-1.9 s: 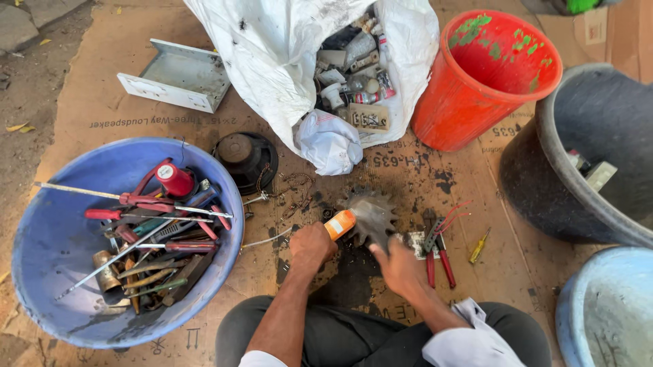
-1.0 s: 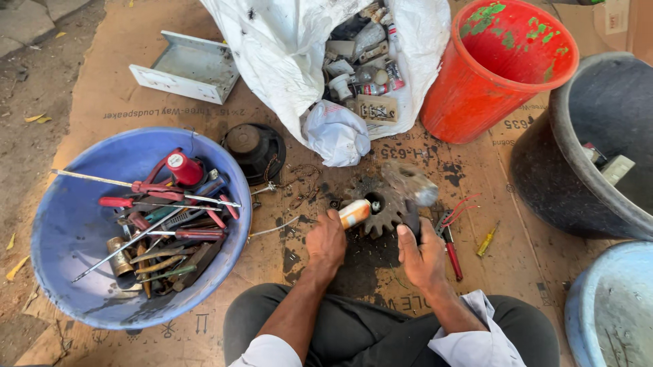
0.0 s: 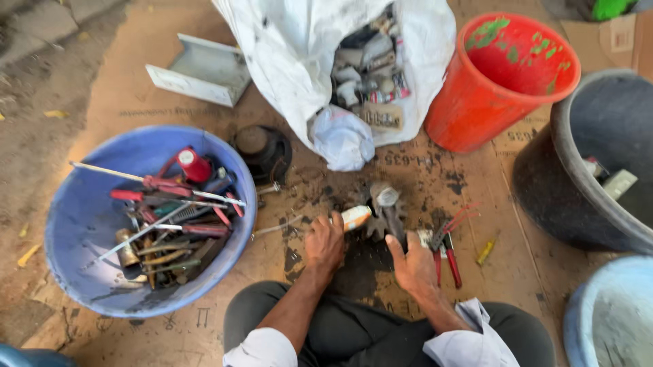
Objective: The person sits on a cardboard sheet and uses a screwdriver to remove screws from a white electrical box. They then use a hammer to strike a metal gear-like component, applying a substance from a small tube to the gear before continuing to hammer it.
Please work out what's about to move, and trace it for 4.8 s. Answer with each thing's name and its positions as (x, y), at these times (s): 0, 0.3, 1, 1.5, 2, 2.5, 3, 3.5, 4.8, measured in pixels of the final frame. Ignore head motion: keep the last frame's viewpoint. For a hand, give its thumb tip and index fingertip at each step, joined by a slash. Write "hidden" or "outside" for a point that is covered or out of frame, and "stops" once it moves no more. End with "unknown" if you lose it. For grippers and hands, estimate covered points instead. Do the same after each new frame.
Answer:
metal hammer with dark handle: (395, 224) (458, 259) (415, 260) (381, 279) stops
orange and white plastic casing: (354, 218) (352, 218) (320, 199) (358, 225) (474, 198) (589, 152) stops
short white wire piece: hidden hidden (366, 198) (366, 198) (366, 198) (364, 199) (277, 215) stops
left hand: (333, 234)/(331, 209) (332, 235)/(329, 215) (344, 218)/(325, 208) (367, 237)/(359, 215) (364, 237)/(355, 221) (348, 202)/(350, 197) (326, 208)/(327, 200) (305, 195)/(290, 191) (359, 200)/(356, 198)
right hand: (388, 236)/(400, 237) (407, 249)/(408, 241) (399, 269)/(404, 273) (367, 285)/(381, 292) (466, 206)/(456, 209) (416, 213)/(417, 208) (402, 214)/(406, 207) stops

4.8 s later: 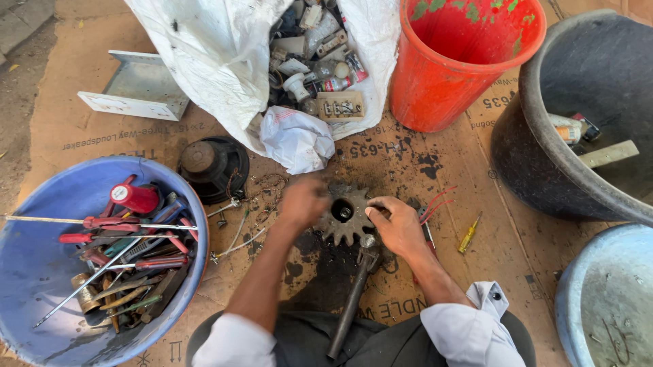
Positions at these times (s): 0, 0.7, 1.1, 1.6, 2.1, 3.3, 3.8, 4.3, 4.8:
metal hammer with dark handle: (358, 283) (358, 283) (358, 283) (358, 283) (354, 284) (350, 234) (352, 222) (360, 233) (359, 236)
small round metal component: (344, 212) (327, 206) (318, 203) (331, 249) (317, 227) (316, 216) (320, 217) (318, 220) (318, 223)
left hand: (322, 204)/(320, 201) (247, 214)/(243, 212) (257, 204)/(260, 195) (318, 248)/(325, 243) (315, 231)/(316, 227) (319, 221)/(318, 214) (319, 223)/(319, 218) stops
right hand: (368, 213)/(371, 204) (359, 214)/(359, 216) (325, 203)/(324, 194) (335, 254)/(332, 242) (359, 268)/(368, 267) (345, 240)/(351, 243) (344, 233)/(354, 232) (348, 243)/(359, 243) (340, 240)/(352, 228)

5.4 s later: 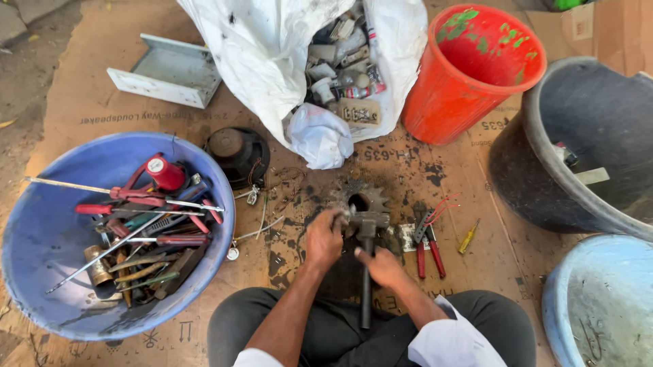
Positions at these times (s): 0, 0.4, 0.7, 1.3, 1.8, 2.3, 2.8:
small round metal component: (342, 217) (362, 246) (364, 233) (357, 222) (359, 228) hidden hidden
left hand: (339, 217)/(340, 211) (355, 248)/(360, 237) (358, 240)/(357, 234) (358, 231)/(358, 226) (352, 230)/(352, 230) (283, 197)/(287, 190) (361, 241)/(357, 234)
right hand: (360, 246)/(372, 252) (369, 244)/(364, 238) (373, 234)/(372, 227) (381, 228)/(376, 224) (364, 236)/(364, 237) (324, 251)/(325, 245) (364, 233)/(366, 226)

